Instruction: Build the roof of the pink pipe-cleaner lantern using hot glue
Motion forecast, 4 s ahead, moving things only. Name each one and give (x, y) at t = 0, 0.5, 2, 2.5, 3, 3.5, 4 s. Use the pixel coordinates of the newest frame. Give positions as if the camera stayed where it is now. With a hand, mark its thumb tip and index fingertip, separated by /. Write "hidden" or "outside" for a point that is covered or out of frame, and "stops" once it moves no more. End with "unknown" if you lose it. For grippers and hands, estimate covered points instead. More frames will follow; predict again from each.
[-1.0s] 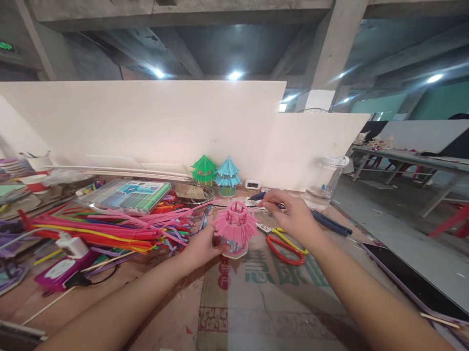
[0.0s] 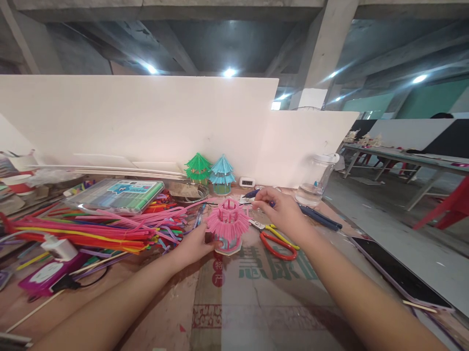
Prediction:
short pink pipe-cleaner piece: hidden hidden hidden (246, 202) (243, 204) (240, 183) (234, 184)
right hand: (256, 201)/(255, 205) (247, 208)/(234, 207) (261, 198)/(264, 207) (252, 207)/(251, 203) (251, 212)/(251, 205) (254, 183)/(255, 187) (245, 187)/(242, 190)

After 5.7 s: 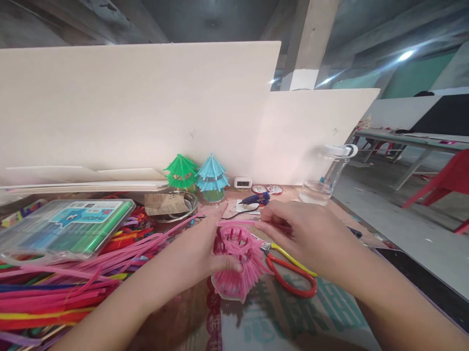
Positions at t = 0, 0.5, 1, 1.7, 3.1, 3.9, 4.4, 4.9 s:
pink pipe-cleaner lantern: (235, 260) (231, 270) stops
short pink pipe-cleaner piece: (240, 223) (234, 234) (234, 229) (234, 237) (230, 241) (234, 237) stops
left hand: (236, 259)/(240, 205) (215, 227)/(220, 227) (221, 227)/(223, 233) (221, 231)/(224, 238) (225, 234)/(217, 248) (228, 234)/(213, 251) (223, 232)/(203, 247) (224, 233)/(206, 250)
right hand: (259, 223)/(272, 234) (262, 237)/(269, 253) (254, 235)/(250, 241) (252, 241)/(236, 241) (250, 240)/(247, 252) (262, 238)/(260, 253) (265, 243)/(268, 260) (265, 244)/(266, 259)

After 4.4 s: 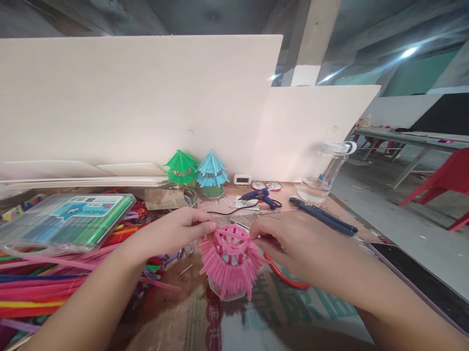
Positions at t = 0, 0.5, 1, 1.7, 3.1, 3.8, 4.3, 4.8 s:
short pink pipe-cleaner piece: (232, 233) (233, 234) (232, 234) (231, 234) (231, 236) (231, 235) (231, 232) (233, 223)
left hand: (223, 225)/(203, 240) (224, 227)/(206, 243) (223, 231)/(214, 247) (224, 232)/(219, 246) (223, 232)/(220, 245) (221, 234)/(222, 246) (216, 212)/(224, 207) (230, 223)/(255, 217)
right hand: (263, 236)/(265, 252) (263, 237)/(264, 251) (262, 238)/(265, 252) (257, 239)/(255, 251) (254, 239)/(256, 250) (256, 240)/(257, 250) (258, 236)/(255, 243) (256, 219)/(251, 227)

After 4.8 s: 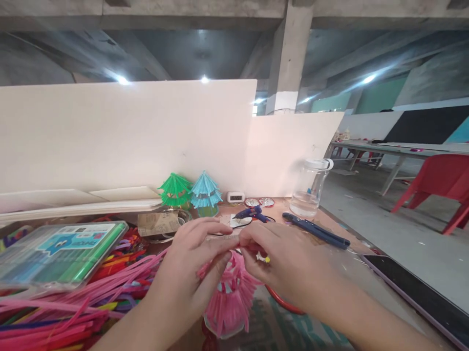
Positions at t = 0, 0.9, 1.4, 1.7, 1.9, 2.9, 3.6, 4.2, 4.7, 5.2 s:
short pink pipe-cleaner piece: (226, 247) (227, 228) (208, 211) (201, 210) (196, 206) (212, 212) (170, 187) (263, 254) (194, 201) (171, 193)
scissors with red and yellow handles: (277, 292) (277, 292) (270, 272) (270, 265) (270, 258) (270, 207) (285, 211) (264, 232) (274, 218) (287, 214)
left hand: (222, 248)/(246, 240) (218, 236)/(217, 247) (206, 223)/(205, 231) (199, 216)/(198, 228) (194, 213)/(192, 223) (207, 222)/(205, 230) (163, 197)/(168, 207) (261, 264)/(261, 272) (190, 227)/(188, 229) (171, 206)/(170, 209)
right hand: (248, 241)/(243, 250) (245, 217)/(240, 212) (289, 279)/(261, 261) unknown

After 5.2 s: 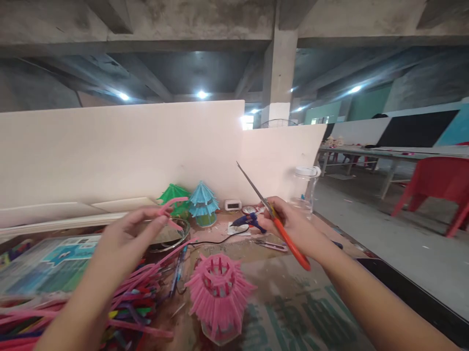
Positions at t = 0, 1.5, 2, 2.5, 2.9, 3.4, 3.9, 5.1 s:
short pink pipe-cleaner piece: (171, 203) (213, 237) (206, 230) (189, 221) (193, 223) (184, 218) (180, 218) (221, 279)
scissors with red and yellow handles: (277, 220) (238, 273) (243, 252) (264, 256) (251, 267) stops
left hand: (171, 215)/(171, 218) (209, 242)/(210, 256) (204, 234)/(208, 240) (188, 224)/(190, 213) (193, 227)/(198, 222) (186, 224)/(192, 217) (181, 221)/(182, 222) (199, 257)/(205, 249)
right hand: (256, 220)/(260, 214) (234, 287)/(234, 273) (234, 257)/(241, 249) (264, 257)/(260, 252) (246, 237)/(240, 235) (225, 232)/(226, 241) (296, 231)/(308, 245) (251, 225)/(253, 222)

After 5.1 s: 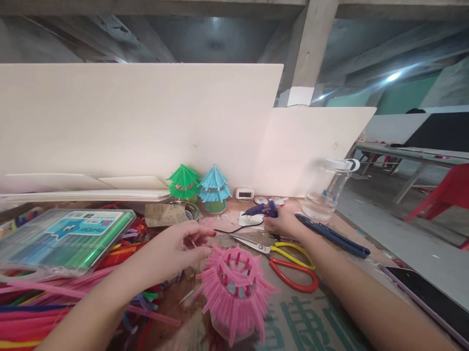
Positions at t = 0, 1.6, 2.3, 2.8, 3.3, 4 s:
pink pipe-cleaner lantern: (236, 292) (232, 283) (232, 283) (231, 283) (231, 280) (213, 253)
dark blue hot glue gun: (264, 210) (292, 250) (291, 250) (289, 250) (291, 249) (313, 237)
left hand: (211, 246)/(216, 237) (221, 261)/(227, 266) (221, 260)/(228, 266) (221, 258)/(228, 266) (219, 256)/(227, 266) (201, 232)/(199, 241)
right hand: (262, 215)/(263, 212) (278, 257)/(298, 272) (276, 260)/(285, 267) (277, 259)/(287, 268) (279, 261)/(292, 271) (293, 253)/(294, 261)

